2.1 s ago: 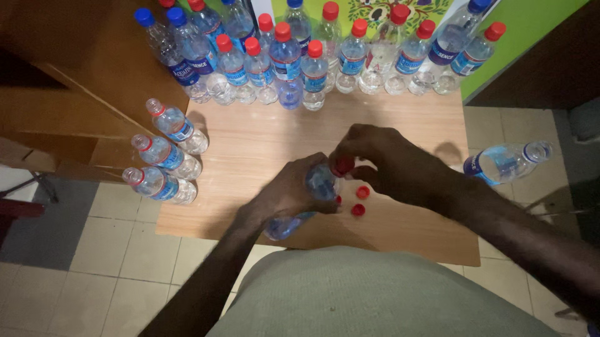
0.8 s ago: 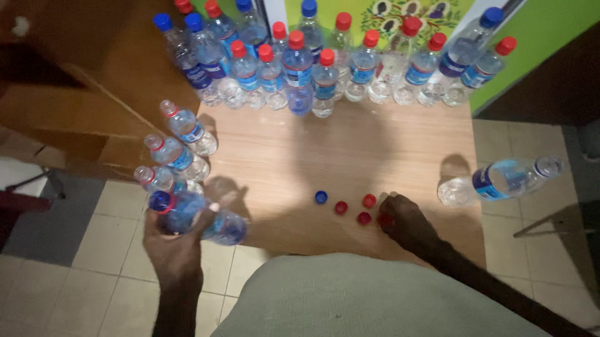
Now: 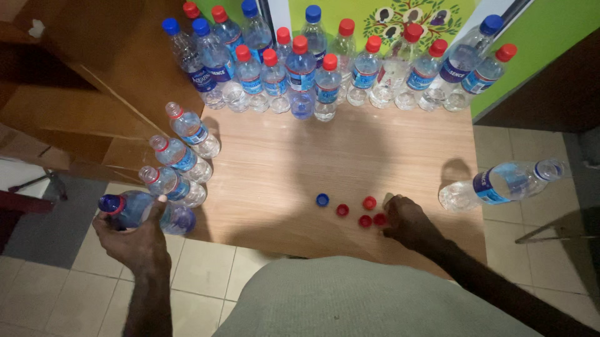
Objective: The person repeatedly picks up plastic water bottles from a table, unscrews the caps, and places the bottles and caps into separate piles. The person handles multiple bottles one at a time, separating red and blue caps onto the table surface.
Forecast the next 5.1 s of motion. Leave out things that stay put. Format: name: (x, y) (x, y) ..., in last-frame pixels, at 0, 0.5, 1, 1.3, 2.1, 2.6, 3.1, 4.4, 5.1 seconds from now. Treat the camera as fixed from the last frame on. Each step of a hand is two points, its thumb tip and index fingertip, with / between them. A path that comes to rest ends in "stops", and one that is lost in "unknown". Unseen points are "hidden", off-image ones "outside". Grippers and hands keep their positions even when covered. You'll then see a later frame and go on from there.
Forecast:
tall clear bottle with two-tone blue label: (458, 65) (458, 65) (458, 65) (458, 65) (473, 75) (462, 116) (399, 170) (302, 195) (332, 177)
blue bottle cap: (491, 24) (491, 24) (491, 24) (491, 24) (503, 44) (488, 80) (430, 136) hidden (332, 230)
left hand: (163, 200)/(115, 200) (173, 220)/(137, 221) (290, 167)/(292, 159) (334, 130)/(332, 123) (369, 125)/(363, 121) (387, 136)/(382, 125) (426, 186)/(415, 139) (316, 213)/(322, 176) (346, 199)/(334, 139)
right hand: (382, 235)/(388, 213) (382, 216)/(390, 190) (392, 156)/(401, 142) (478, 57)/(496, 41) (499, 60)/(502, 36) (478, 89)/(485, 80) (416, 137)/(441, 144) (355, 227)/(358, 222) (348, 228)/(348, 210)

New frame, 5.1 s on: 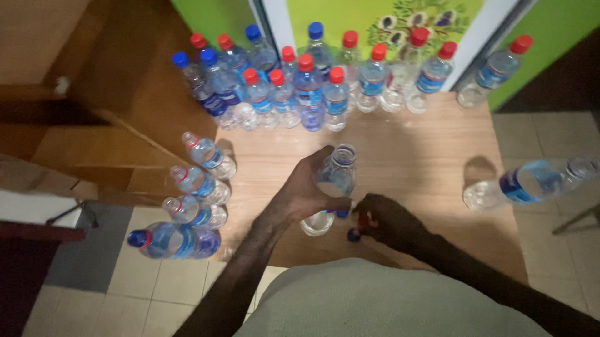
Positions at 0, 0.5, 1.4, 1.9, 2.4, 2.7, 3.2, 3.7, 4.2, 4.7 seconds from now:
tall clear bottle with two-tone blue label: (332, 187) (506, 213) (555, 226) (547, 217) (494, 225) stops
small clear bottle with light blue label: (337, 100) (337, 100) (337, 100) (337, 100) (337, 100) (337, 100) (337, 100) (328, 118) (330, 172) (324, 210)
red bottle cap: (337, 74) (337, 74) (337, 74) (337, 74) (337, 74) (337, 74) (337, 74) (334, 104) (335, 137) (339, 174)
left hand: (350, 206)/(334, 147) (495, 253)/(505, 187) (479, 230)/(466, 200) (471, 226)/(458, 199) (407, 194)/(403, 177) (355, 148)/(352, 140) (296, 115)/(296, 108) (312, 136)/(308, 124) (352, 173)/(333, 142) (342, 222)/(343, 191)
right hand: (358, 232)/(357, 215) (440, 247)/(453, 232) (503, 239)/(527, 230) (491, 236)/(530, 226) (445, 240)/(432, 229) (401, 153)/(399, 144) (322, 83)/(328, 59) (325, 109)/(339, 92) (317, 143)/(342, 136) (328, 186)/(339, 176)

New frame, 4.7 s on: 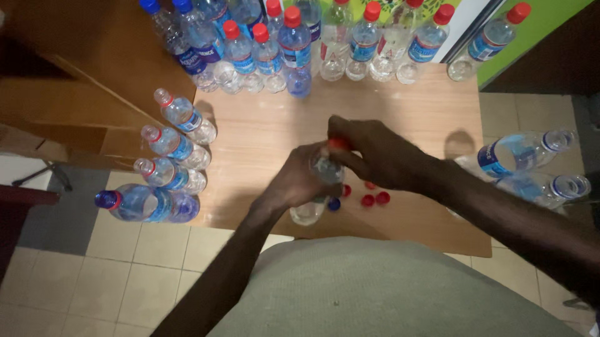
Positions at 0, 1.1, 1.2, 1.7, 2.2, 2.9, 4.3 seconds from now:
small clear bottle with light blue label: (319, 183) (302, 197) (299, 198) (298, 204) (272, 199) (198, 217) (187, 206)
red bottle cap: (338, 144) (325, 155) (322, 158) (350, 135) (346, 173) (342, 220) (342, 220)
left hand: (341, 193)/(344, 161) (324, 206)/(325, 174) (322, 205)/(324, 177) (319, 217)/(320, 192) (292, 210)/(282, 181) (218, 208)/(178, 211) (218, 207)/(196, 217)
right hand: (330, 155)/(341, 144) (327, 170)/(337, 166) (319, 177)/(309, 163) (346, 151)/(344, 137) (350, 221)/(351, 213) (350, 227)/(349, 217) (352, 212)/(360, 203)

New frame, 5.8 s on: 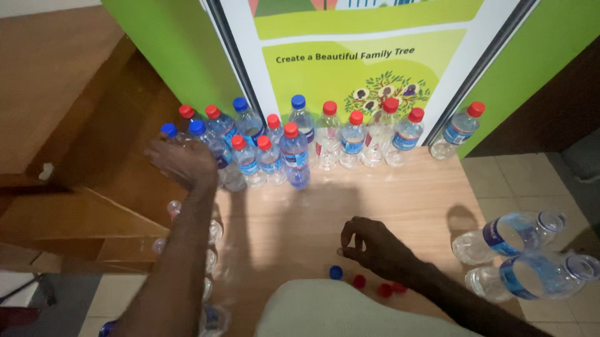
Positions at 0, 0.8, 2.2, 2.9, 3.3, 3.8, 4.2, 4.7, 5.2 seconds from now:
clear bottle with dark blue label: (192, 154) (193, 165) (297, 227) (308, 231) (309, 228) (350, 211) (417, 189) (482, 193) (501, 199)
blue bottle cap: (169, 130) (165, 140) (290, 205) (303, 210) (339, 243) (370, 272) (376, 270) stops
left hand: (187, 139)/(166, 136) (163, 143)/(161, 135) (308, 223)/(294, 196) (324, 230)/(313, 205) (327, 227)/(315, 208) (378, 212)/(345, 175) (442, 192)/(422, 160) (499, 193)/(493, 162) (513, 199)/(511, 169)
right hand: (340, 253)/(348, 245) (331, 246)/(340, 241) (287, 216)/(300, 199) (314, 212)/(294, 208) (360, 236)/(358, 232) (373, 275)/(378, 275) (400, 270)/(400, 268) (452, 322)/(447, 324) (457, 320)/(455, 328)

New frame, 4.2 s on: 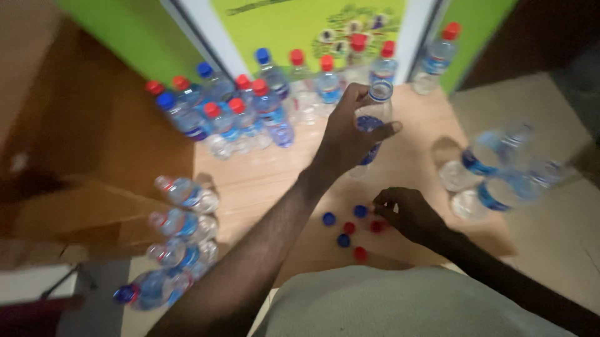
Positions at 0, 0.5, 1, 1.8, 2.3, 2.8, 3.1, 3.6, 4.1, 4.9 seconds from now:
clear bottle with dark blue label: (370, 128) (434, 124) (452, 128) (454, 129) (447, 130) stops
small clear bottle with light blue label: (436, 61) (436, 61) (436, 61) (436, 61) (436, 61) (436, 61) (436, 61) (433, 65) (427, 89) (341, 173)
red bottle cap: (451, 31) (451, 31) (451, 31) (451, 31) (451, 31) (451, 31) (450, 32) (448, 34) (435, 60) (348, 151)
left hand: (399, 127)/(378, 95) (466, 118)/(461, 84) (484, 121)/(483, 89) (478, 126)/(469, 88) (401, 133)/(394, 118) (352, 143)/(357, 138) (359, 135)/(363, 127) (348, 134)/(351, 124) (351, 146)/(353, 136) (353, 159)/(341, 151)
right hand: (376, 209)/(377, 207) (426, 248)/(423, 251) (431, 247)/(431, 254) (434, 248)/(435, 257) (419, 253)/(415, 255) (382, 202)/(376, 196) (460, 61)/(446, 61) (444, 51)/(441, 32) (430, 73)/(431, 60) (333, 161)/(369, 157)

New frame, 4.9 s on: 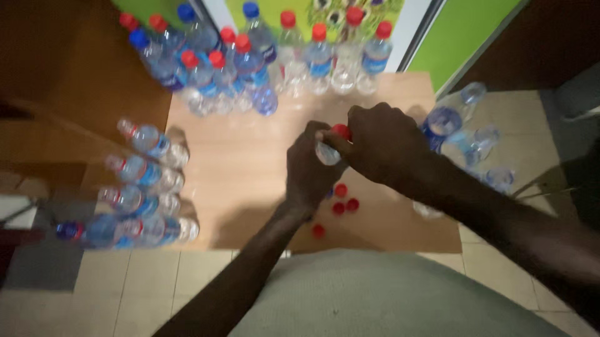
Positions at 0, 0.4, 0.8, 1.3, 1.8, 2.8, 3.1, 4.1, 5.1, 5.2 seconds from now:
small clear bottle with light blue label: (329, 154) (302, 186) (299, 206) (272, 225) (253, 228) (245, 205) (248, 197) (204, 194) (171, 202) (172, 205)
red bottle cap: (340, 132) (315, 162) (323, 182) (297, 200) (275, 192) (315, 221) (316, 217) hidden hidden hidden
left hand: (344, 141)/(333, 130) (319, 191)/(307, 166) (315, 222)/(317, 181) (277, 243)/(298, 213) (261, 238)/(272, 206) (261, 211)/(248, 176) (261, 208)/(246, 178) (174, 185)/(149, 152) outside/(22, 194) (19, 233)/(52, 206)
right hand: (323, 138)/(361, 141) (300, 168)/(330, 179) (310, 193)/(333, 194) (291, 200)/(292, 179) (264, 199)/(272, 202) (313, 230)/(315, 221) (314, 227)/(313, 219) (202, 215)/(202, 194) (173, 222)/(173, 195) (166, 222)/(158, 191)

